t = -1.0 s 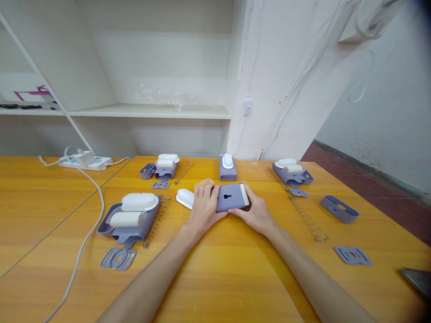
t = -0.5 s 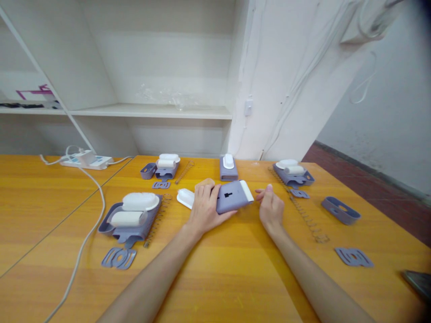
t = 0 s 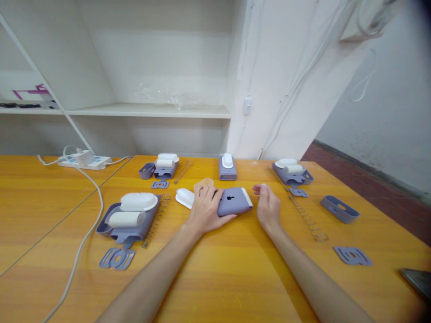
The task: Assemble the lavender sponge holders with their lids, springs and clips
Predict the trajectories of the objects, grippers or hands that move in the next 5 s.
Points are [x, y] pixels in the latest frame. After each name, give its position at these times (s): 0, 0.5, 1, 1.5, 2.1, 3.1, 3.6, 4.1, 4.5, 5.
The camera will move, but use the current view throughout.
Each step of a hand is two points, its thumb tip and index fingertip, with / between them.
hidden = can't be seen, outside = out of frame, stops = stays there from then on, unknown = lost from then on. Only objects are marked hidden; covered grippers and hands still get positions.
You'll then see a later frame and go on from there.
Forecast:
lavender holder body with roller: [230, 201] [228, 202] [228, 202] [228, 202] [226, 200] [225, 191] [228, 197] [229, 198] stops
translucent plastic cap: [203, 184] [207, 183] [211, 181] [229, 185] [248, 181] [247, 181] [249, 192] [252, 195] [252, 195] [250, 197]
left hand: [235, 216]/[225, 192] [230, 204]/[219, 189] [226, 200]/[221, 186] [232, 216]/[239, 192] [234, 212]/[224, 191] [230, 203]/[216, 182] [233, 210]/[222, 185] [232, 212]/[226, 186] [231, 213]/[225, 187] [230, 216]/[226, 189]
right hand: [264, 187]/[254, 189] [259, 188]/[250, 189] [257, 188]/[248, 190] [237, 200]/[235, 183] [251, 188]/[254, 178] [248, 193]/[251, 181] [249, 192]/[254, 187] [245, 191]/[247, 185] [245, 190]/[248, 185] [244, 192]/[243, 188]

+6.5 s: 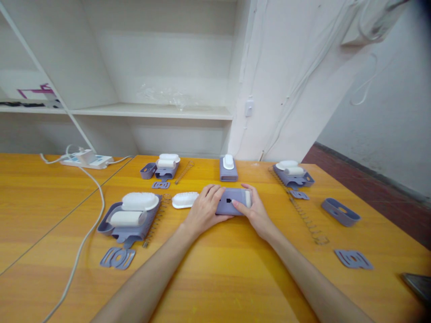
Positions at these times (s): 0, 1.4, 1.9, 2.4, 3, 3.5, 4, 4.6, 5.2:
lavender holder body with roller: [229, 202] [228, 196] [231, 190] [233, 191] [233, 191] [233, 191] [233, 189] [227, 194] [228, 191]
translucent plastic cap: [249, 198] hidden hidden [251, 194] [251, 194] [251, 194] [251, 190] [245, 189] [246, 192]
white oval brush lid: [186, 200] [186, 200] [186, 200] [186, 200] [186, 200] [181, 201] [194, 200] [216, 202] [220, 207]
left hand: [231, 216]/[227, 188] [228, 208]/[219, 190] [223, 202]/[214, 191] [221, 204]/[217, 210] [222, 208]/[218, 214] [207, 201]/[204, 193] [217, 197]/[219, 191] [209, 195]/[212, 189] [211, 197]/[215, 191]
right hand: [235, 201]/[243, 186] [232, 205]/[232, 192] [238, 198]/[240, 188] [234, 207]/[239, 220] [230, 210]/[235, 220] [230, 210]/[235, 221] [235, 204]/[234, 205] [224, 218]/[225, 195] [219, 221]/[219, 202]

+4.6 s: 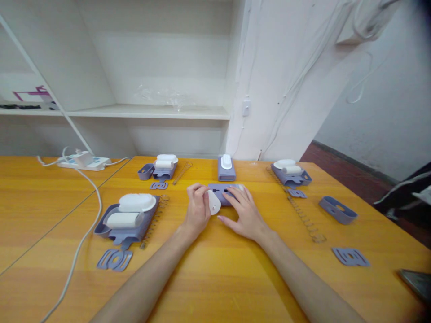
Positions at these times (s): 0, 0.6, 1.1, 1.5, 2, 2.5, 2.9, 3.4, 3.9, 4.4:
translucent plastic cap: [242, 188] [243, 191] [242, 189] hidden hidden hidden [241, 193] stops
white oval brush lid: [212, 202] [216, 207] [221, 195] [223, 192] [224, 191] [220, 191] stops
left hand: [206, 195]/[209, 189] [208, 197]/[212, 191] [217, 200]/[215, 188] [220, 200]/[218, 189] [220, 198]/[216, 185] [215, 196]/[213, 182] [225, 201]/[206, 191] [222, 200]/[207, 187] stops
right hand: [222, 218]/[223, 195] [216, 221]/[216, 202] [234, 205]/[225, 200] [234, 203]/[227, 201] [236, 197]/[237, 187] [235, 199]/[234, 189] [239, 194]/[241, 184] [232, 199]/[237, 184] [230, 206]/[233, 187] [230, 207]/[229, 190]

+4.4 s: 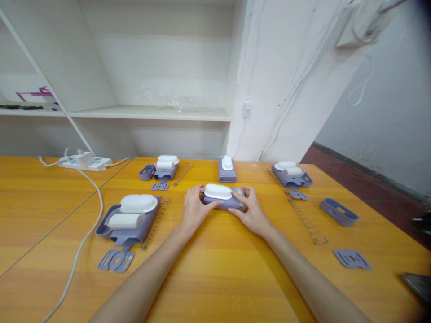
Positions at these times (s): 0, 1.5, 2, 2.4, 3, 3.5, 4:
translucent plastic cap: [242, 196] hidden hidden hidden hidden [245, 207] [245, 207]
white oval brush lid: [218, 192] [228, 197] [226, 196] [226, 196] [224, 198] stops
left hand: [220, 202]/[207, 191] [228, 212]/[217, 196] [228, 212]/[215, 196] [224, 210]/[215, 199] [220, 198]/[209, 192] [204, 188]/[204, 194] [205, 191]/[199, 204]
right hand: [231, 209]/[230, 191] [232, 202]/[234, 191] [230, 216]/[234, 187] [231, 216]/[235, 185] [228, 217]/[235, 185] [244, 197]/[240, 187] [254, 193]/[255, 206]

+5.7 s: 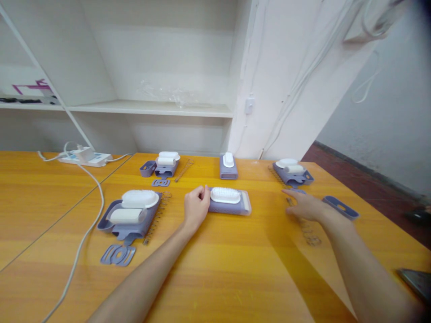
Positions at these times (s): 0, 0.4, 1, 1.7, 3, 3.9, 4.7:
lavender holder body with roller: [228, 205] [227, 205] [227, 205] [228, 203] [192, 192] stops
translucent plastic cap: [247, 203] [247, 203] [247, 203] [246, 200] [202, 177] stops
white oval brush lid: [226, 196] [226, 195] [227, 196] [226, 195] [192, 185] [189, 187] [189, 187]
long metal spring: [304, 225] [304, 225] [287, 206] hidden [235, 217] [250, 192] [258, 190]
left hand: [208, 187]/[202, 201] [213, 191]/[209, 195] [227, 207]/[226, 190] [229, 207]/[224, 190] [206, 195]/[207, 184] [230, 209]/[228, 207] [222, 207]/[229, 199]
right hand: [291, 208]/[282, 191] [294, 208]/[285, 193] [281, 193]/[277, 172] unknown

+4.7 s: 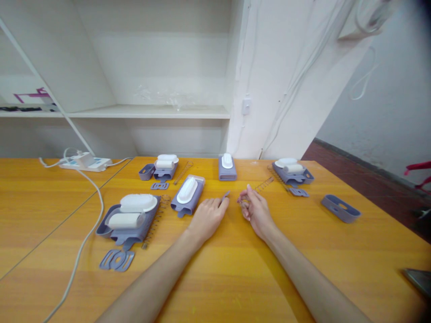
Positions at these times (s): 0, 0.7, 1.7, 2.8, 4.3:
long metal spring: [256, 191] [257, 198] [253, 201] [247, 206] [244, 204]
left hand: [221, 209]/[227, 201] [219, 205]/[224, 199] [221, 196]/[220, 195] [222, 195]/[222, 190] [226, 201]/[223, 192]
right hand: [249, 188]/[243, 195] [240, 197]/[240, 193] [229, 202]/[231, 197] [226, 206]/[226, 200] [226, 206]/[227, 202]

